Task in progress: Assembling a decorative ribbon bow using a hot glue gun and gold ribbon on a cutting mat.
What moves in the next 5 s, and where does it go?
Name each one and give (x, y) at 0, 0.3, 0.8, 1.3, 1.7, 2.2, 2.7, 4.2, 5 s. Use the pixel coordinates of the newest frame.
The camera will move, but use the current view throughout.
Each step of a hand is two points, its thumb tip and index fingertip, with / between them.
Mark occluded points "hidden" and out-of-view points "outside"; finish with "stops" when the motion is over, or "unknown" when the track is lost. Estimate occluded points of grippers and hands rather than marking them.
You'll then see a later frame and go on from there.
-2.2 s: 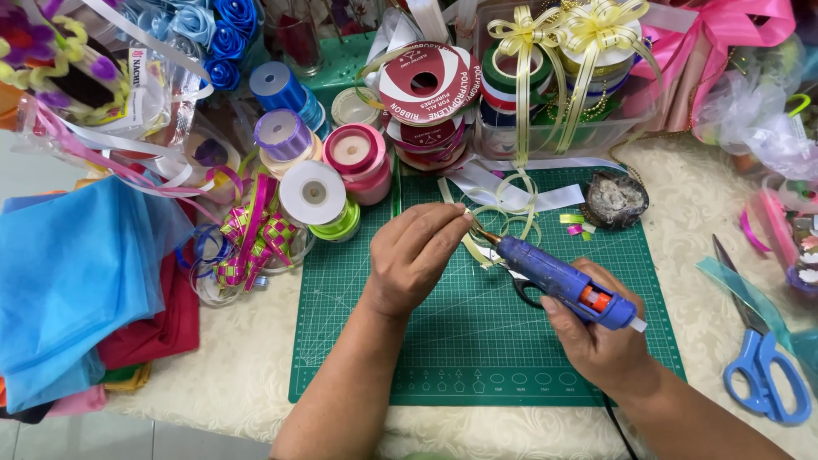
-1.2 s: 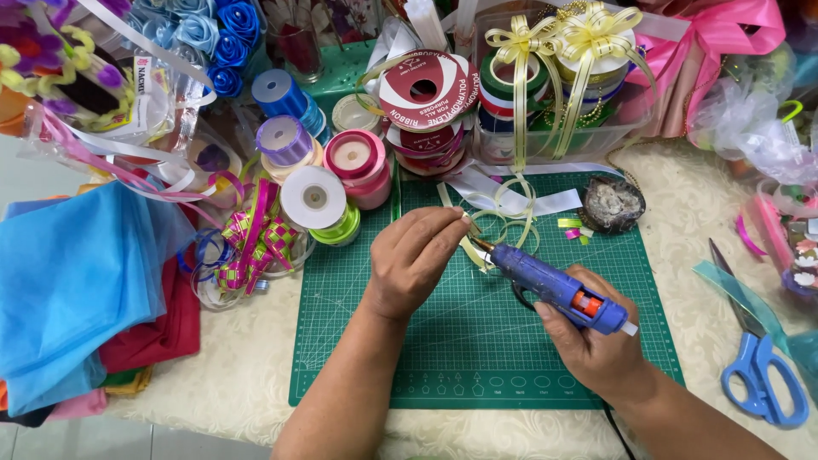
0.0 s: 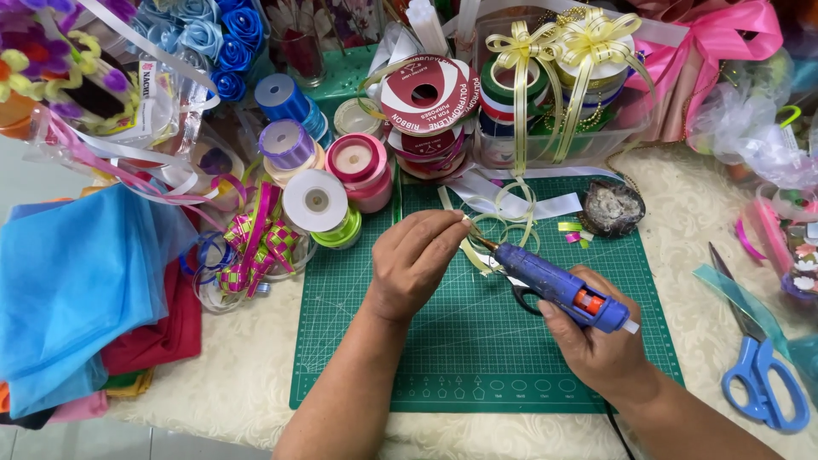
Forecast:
blue hot glue gun: (559, 284) (562, 279) (680, 212) (661, 225) stops
small gold ribbon ring: (467, 221) (466, 221) (456, 209) (459, 219) (501, 247) (521, 258) (527, 265) stops
left hand: (467, 224)/(468, 222) (468, 223)/(469, 222) (450, 212)/(450, 206) (457, 212)/(455, 205) (499, 237)/(493, 230) (515, 246)/(512, 236) (518, 253)/(519, 247) (523, 256)/(533, 257) (527, 255)/(533, 255)
right hand: (545, 307)/(553, 299) (548, 301)/(559, 295) (662, 229)/(671, 226) (666, 232)/(706, 175) (520, 290)/(528, 264) (531, 274)/(522, 270) (540, 270)/(542, 264) (542, 266)/(559, 261) (537, 270)/(555, 262)

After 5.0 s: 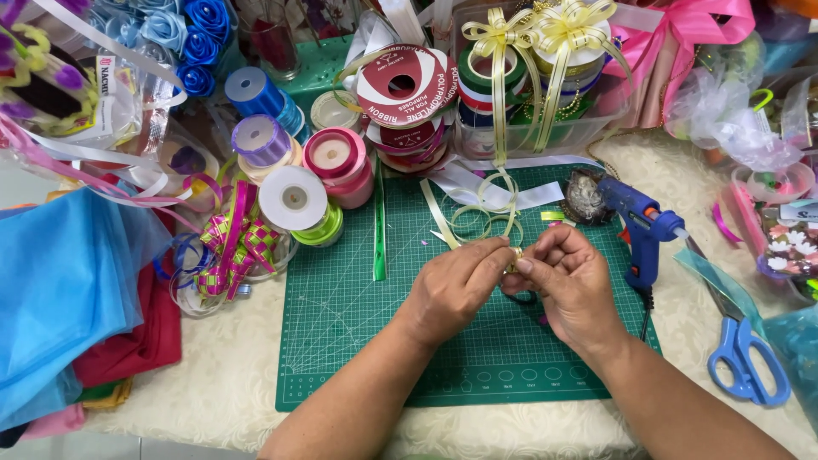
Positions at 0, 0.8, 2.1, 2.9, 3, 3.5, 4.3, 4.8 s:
small gold ribbon ring: (515, 258) (521, 253) (512, 244) (511, 244) (507, 242) (515, 252) (485, 284) (496, 276)
long gold ribbon strip: (511, 220) (511, 220) (511, 220) (511, 220) (511, 220) (511, 220) (511, 220) (505, 238)
left hand: (508, 247)/(515, 247) (498, 250)/(506, 238) (505, 249)/(505, 248) (505, 248)/(505, 247) (502, 246)/(503, 247) (507, 256)/(506, 252) (449, 209)/(440, 207) (486, 254)/(484, 240)
right hand: (521, 262)/(538, 253) (523, 258)/(546, 244) (519, 250)/(519, 247) (525, 245)/(515, 250) (532, 241)/(519, 243) (524, 252)/(521, 235) (488, 280)/(480, 275) (504, 270)/(499, 250)

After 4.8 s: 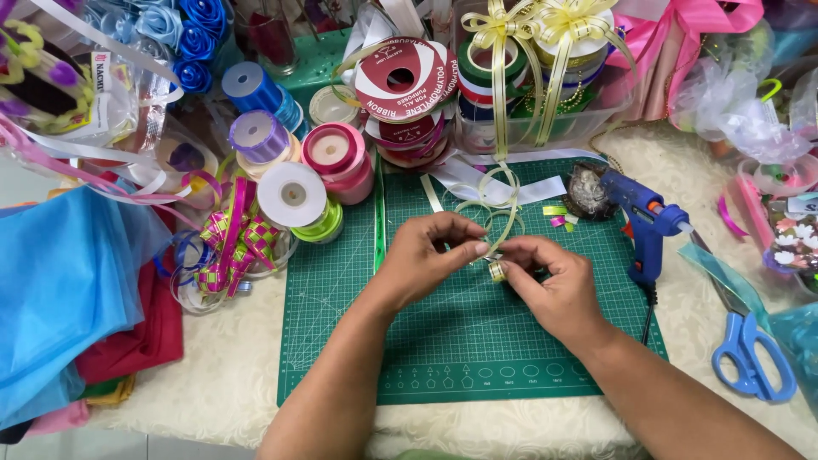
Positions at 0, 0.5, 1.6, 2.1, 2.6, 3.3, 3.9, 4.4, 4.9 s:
small gold ribbon ring: (497, 271) (484, 273) (516, 237) (516, 228) (513, 225) (475, 286) stops
long gold ribbon strip: (504, 233) (492, 243) (395, 214) (375, 202) stops
large gold ribbon bow loop: hidden hidden (482, 217) (482, 217) (464, 198) (499, 206) (519, 233) (521, 240) (521, 242)
left hand: (486, 249)/(485, 235) (437, 222)/(441, 212) (386, 231)/(390, 217) (441, 216)/(442, 207) (447, 221)/(449, 218) (490, 236)/(488, 228) (521, 261)/(504, 216) (516, 267)/(507, 220) (510, 263)/(508, 219)
right hand: (505, 264)/(500, 245) (506, 255)/(498, 250) (513, 236)/(514, 224) (512, 233)/(514, 220) (507, 229)/(510, 211) (515, 250)/(515, 238) (523, 237)/(525, 239) (516, 243)/(524, 239) (514, 246)/(518, 243)

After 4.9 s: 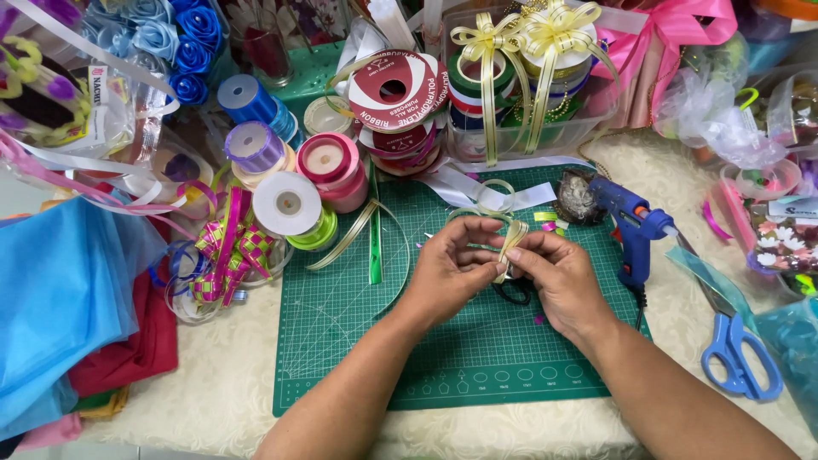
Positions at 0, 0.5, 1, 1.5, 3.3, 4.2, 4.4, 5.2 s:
blue hot glue gun: (631, 212) (631, 212) (631, 212) (631, 212) (631, 212) (552, 290) (539, 278) (535, 274)
large gold ribbon bow loop: (511, 248) (513, 247) (526, 248) (512, 266) (449, 241) (451, 231) (460, 237) (462, 242)
left hand: (501, 269)/(498, 225) (498, 244)/(501, 239) (505, 273)/(505, 255) (501, 271)/(505, 278) (458, 231)/(462, 239) (447, 227)/(448, 233) (454, 233)/(452, 239) (456, 236)/(455, 241)
right hand: (505, 252)/(509, 248) (514, 245)/(516, 245) (526, 250)/(533, 248) (517, 265)/(515, 265) (809, 286)/(787, 254) (541, 311)/(553, 287) (531, 299)/(544, 296) (526, 299)/(545, 290)

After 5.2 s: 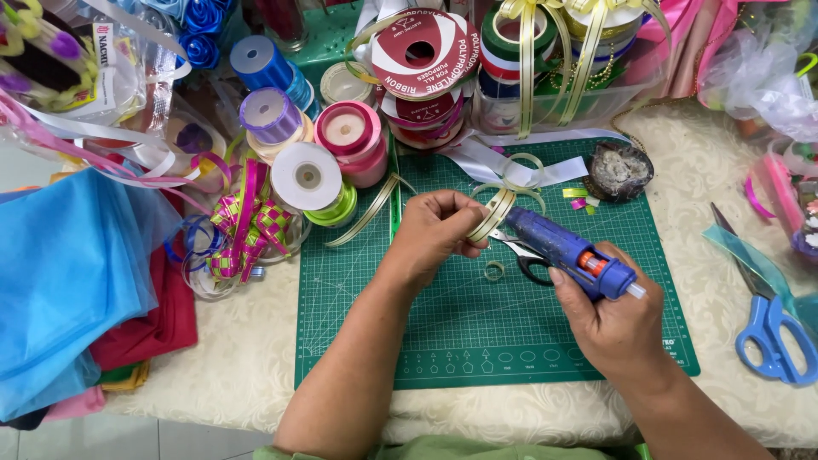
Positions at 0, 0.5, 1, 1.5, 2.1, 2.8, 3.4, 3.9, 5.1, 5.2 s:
blue hot glue gun: (569, 252) (569, 252) (570, 254) (607, 239) (669, 186) (676, 190) stops
large gold ribbon bow loop: (491, 217) (492, 218) (493, 220) (479, 211) (471, 202) (516, 209) (532, 212) stops
left hand: (485, 210)/(484, 216) (487, 212)/(483, 217) (487, 213)/(487, 218) (477, 203)/(473, 213) (478, 198)/(477, 207) (497, 204)/(500, 205) (519, 219)/(521, 208) (521, 225)/(527, 215) (522, 235)/(525, 228) (518, 233)/(521, 228)
right hand: (558, 277)/(578, 268) (558, 280)/(579, 265) (559, 282)/(583, 260) (595, 261)/(615, 261) (694, 191)/(773, 159) (515, 232)/(517, 233) (530, 212)/(539, 216) (525, 215)/(539, 222) (529, 223)/(528, 215) (535, 219)/(532, 214)

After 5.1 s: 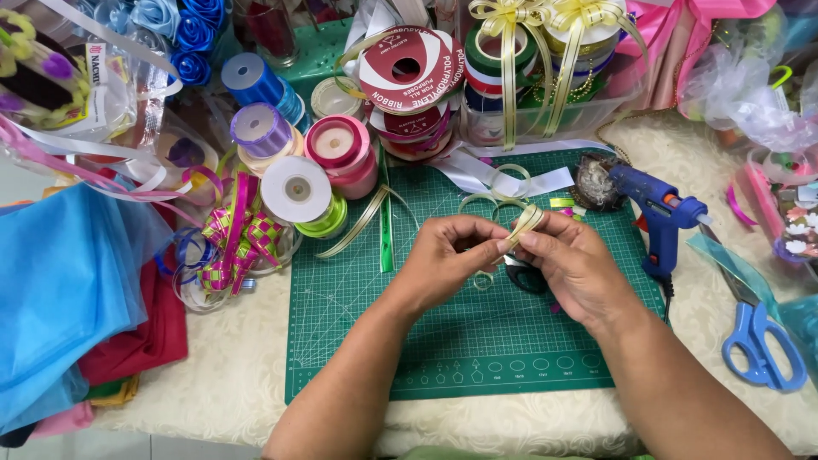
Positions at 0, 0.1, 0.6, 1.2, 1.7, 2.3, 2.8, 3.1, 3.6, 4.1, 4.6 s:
large gold ribbon bow loop: (520, 229) (518, 229) (518, 237) (506, 231) (507, 243) (495, 245) (471, 237) (489, 245) (450, 293) (448, 286) (448, 286)
left hand: (508, 247)/(511, 240) (504, 246)/(507, 240) (501, 249)/(505, 249) (505, 233)/(507, 228) (503, 243)/(486, 190) (490, 247)/(463, 182) (465, 236)/(441, 175) (479, 242)/(458, 181) (357, 166)/(382, 190) (411, 178)/(413, 191) (456, 199)/(454, 201)
right hand: (515, 235)/(514, 227) (522, 231)/(519, 226) (512, 245)/(514, 243) (511, 239)/(510, 236) (513, 242)/(512, 247) (505, 245)/(504, 251) (505, 229)/(499, 228) (496, 244)/(495, 248) (460, 285)/(459, 285) (497, 237)/(499, 236) (494, 227)/(487, 218)

